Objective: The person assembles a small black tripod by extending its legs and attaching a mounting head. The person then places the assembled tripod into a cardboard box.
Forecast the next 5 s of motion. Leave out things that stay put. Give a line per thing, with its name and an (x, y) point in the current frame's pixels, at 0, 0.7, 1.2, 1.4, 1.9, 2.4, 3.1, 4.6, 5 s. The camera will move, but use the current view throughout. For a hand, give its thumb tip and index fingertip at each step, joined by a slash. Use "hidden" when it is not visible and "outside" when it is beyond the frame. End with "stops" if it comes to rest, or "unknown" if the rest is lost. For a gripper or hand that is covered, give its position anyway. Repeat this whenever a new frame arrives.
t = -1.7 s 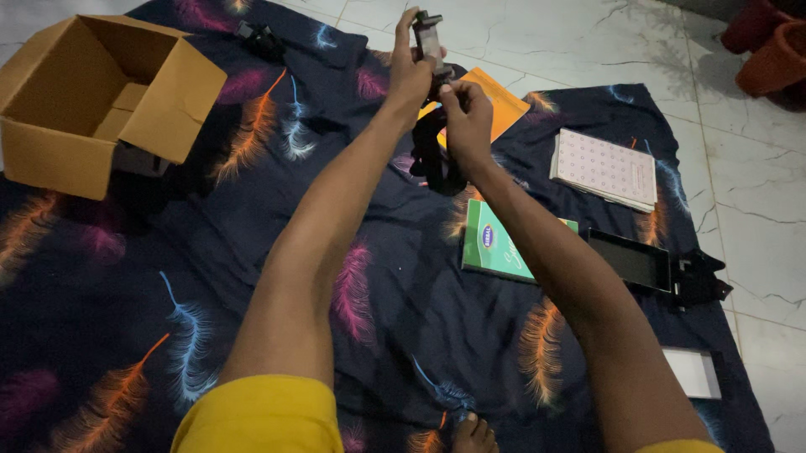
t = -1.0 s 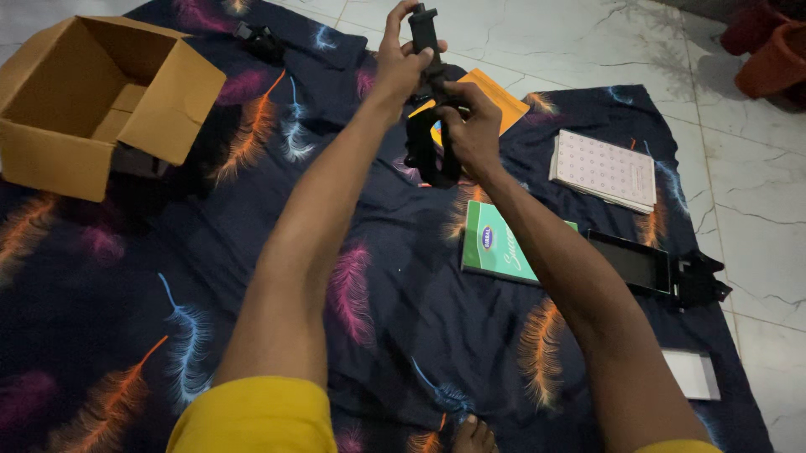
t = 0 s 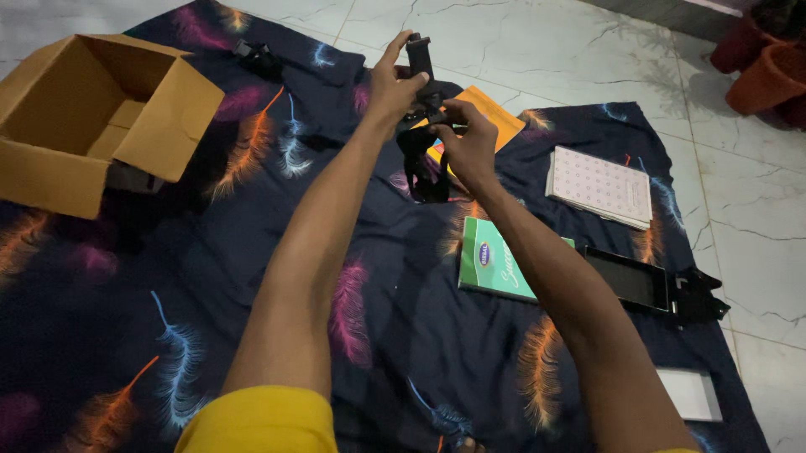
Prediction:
left hand: (426, 81)/(410, 30) (422, 73)/(401, 24) (420, 72)/(400, 19) (419, 68)/(394, 18) (425, 69)/(402, 18) (431, 73)/(411, 17) (427, 69)/(431, 49) (426, 69)/(428, 57) (432, 72)/(434, 51)
right hand: (437, 125)/(446, 102) (440, 117)/(449, 100) (442, 119)/(448, 108) (437, 126)/(448, 100) (446, 121)/(452, 99) (455, 115)/(443, 112) (462, 117)/(438, 121) (457, 113)/(455, 105) (450, 116)/(435, 123)

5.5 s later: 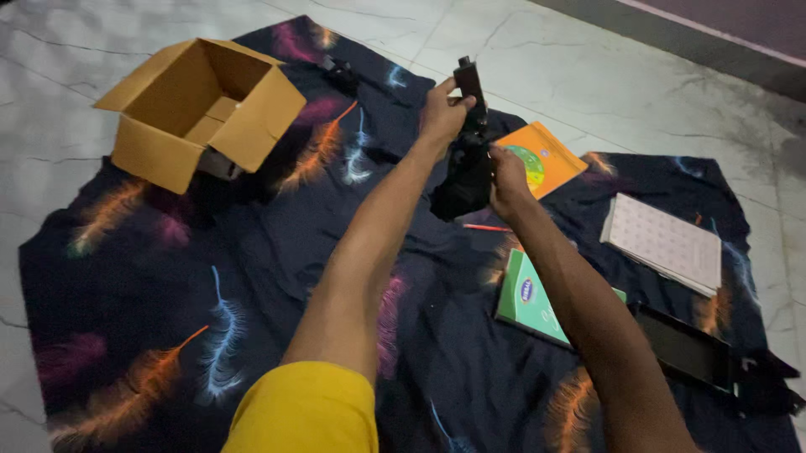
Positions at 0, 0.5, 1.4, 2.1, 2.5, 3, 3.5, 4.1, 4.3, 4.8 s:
black phone mount with strap: (470, 145) (438, 148) (395, 139) (373, 141) (374, 137) (387, 139) (388, 134) (430, 144) (441, 146) (460, 146)
left hand: (472, 105)/(467, 84) (437, 99)/(431, 88) (394, 96)/(383, 80) (365, 103)/(363, 86) (358, 102)/(349, 91) (374, 109)/(371, 99) (370, 103)/(365, 91) (418, 108)/(419, 93) (430, 109)/(427, 90) (456, 107)/(449, 86)
right hand: (492, 147)/(490, 151) (444, 156)/(456, 142) (409, 136)/(406, 138) (390, 130)/(382, 142) (366, 164)/(392, 128) (399, 136)/(399, 128) (387, 150)/(400, 133) (464, 120)/(436, 131) (478, 124)/(443, 142) (489, 139)/(479, 161)

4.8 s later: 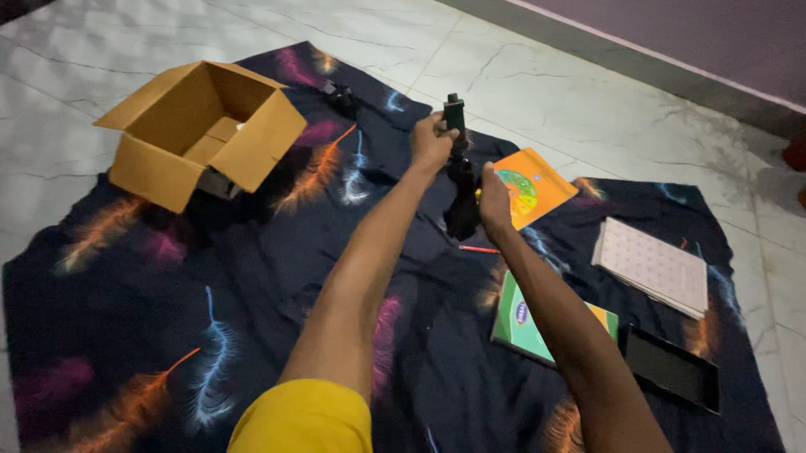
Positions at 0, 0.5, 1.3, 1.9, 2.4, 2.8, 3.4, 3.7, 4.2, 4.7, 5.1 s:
black phone mount with strap: (460, 170) (479, 161) (495, 179) (487, 189) (490, 163) (489, 175) (505, 184) (501, 165) (480, 191) stops
left hand: (456, 132)/(451, 112) (476, 134)/(465, 117) (503, 152)/(507, 137) (501, 153)/(503, 143) (497, 133)/(490, 127) (496, 137)/(498, 125) (513, 144)/(517, 136) (502, 136)/(499, 127) (518, 148)/(508, 147) (512, 151)/(495, 151) (511, 157)/(499, 154)
right hand: (488, 163)/(478, 184) (482, 171)/(504, 163) (497, 193)/(501, 181) (502, 192)/(494, 182) (484, 187)/(513, 152) (504, 185)/(500, 161) (515, 180)/(499, 183) (516, 177)/(521, 170) (470, 213)/(484, 193) (474, 217)/(468, 202) (475, 221)/(469, 209)

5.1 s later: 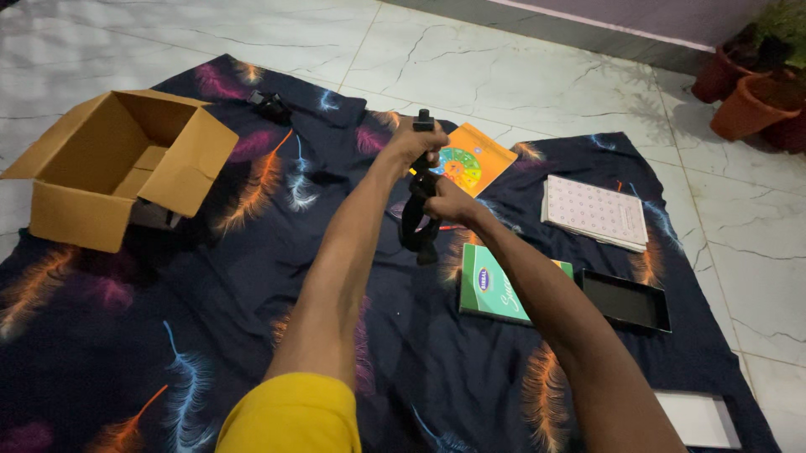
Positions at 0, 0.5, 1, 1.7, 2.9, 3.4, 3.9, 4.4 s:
black phone mount with strap: (422, 182) (429, 178) (434, 173) (436, 168) (437, 162) (441, 163) (429, 150) (432, 151)
left hand: (447, 140)/(436, 139) (450, 131)/(441, 128) (444, 139)/(431, 133) (439, 152)/(441, 139) (434, 181)/(436, 151) (430, 179)/(431, 155) (420, 167)/(424, 148) (422, 162)/(423, 137)
right hand: (427, 208)/(419, 198) (431, 200)/(426, 183) (432, 191)/(444, 171) (430, 192)/(443, 165) (442, 171)/(447, 155) (445, 171)/(444, 156) (432, 161)/(434, 149) (433, 150)/(435, 143)

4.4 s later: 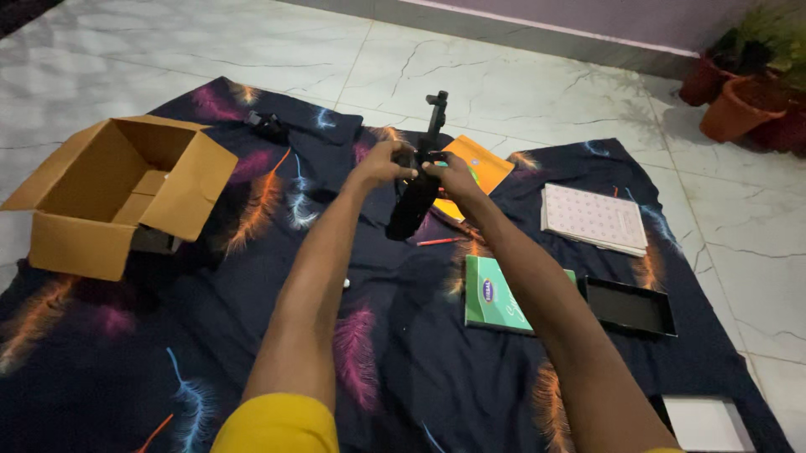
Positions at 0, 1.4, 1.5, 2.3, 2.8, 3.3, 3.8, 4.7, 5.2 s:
black phone mount with strap: (424, 166) (409, 187) (412, 183) (424, 158) (432, 167) (420, 168) (416, 162) (442, 151) (427, 137)
left hand: (415, 176)/(415, 152) (399, 169)/(396, 156) (402, 165)/(393, 154) (416, 159)/(405, 150) (396, 156)/(387, 156) (413, 174)/(410, 155) (410, 165)/(406, 156) (437, 186)/(437, 154) (419, 166)/(419, 155)
right hand: (424, 165)/(426, 157) (429, 182)/(430, 185) (439, 219)/(424, 205) (453, 169)/(455, 173) (460, 170)/(465, 173) (456, 173)/(453, 176) (438, 157)/(437, 166) (453, 143)/(439, 147) (424, 158)/(413, 167)

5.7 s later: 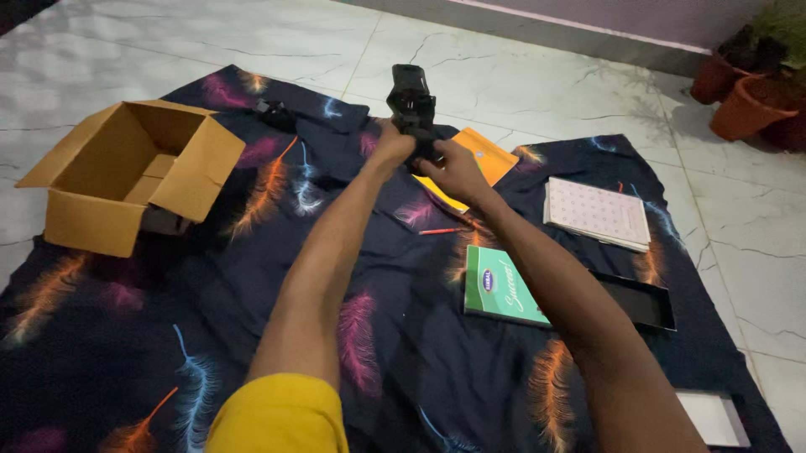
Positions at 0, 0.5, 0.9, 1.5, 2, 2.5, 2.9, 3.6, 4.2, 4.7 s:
black phone mount with strap: (413, 113) (426, 128) (426, 127) (438, 125) (449, 137) (453, 146) (448, 156) (439, 143) (436, 138) (435, 124)
left hand: (419, 135)/(415, 117) (409, 142)/(405, 139) (414, 136)/(420, 131) (441, 124)/(434, 140) (439, 127)/(440, 142) (440, 127)/(435, 134) (433, 137)/(436, 147) (441, 148)/(434, 141) (420, 148)/(409, 127) (418, 117)/(414, 117)
right hand: (416, 163)/(421, 154) (466, 125)/(467, 126) (433, 175)/(441, 165) (451, 160)/(449, 165) (463, 145)/(474, 119) (473, 128)/(464, 123) (457, 153)/(455, 136) (444, 131)/(443, 124) (442, 132)/(444, 126) (444, 135)/(442, 134)

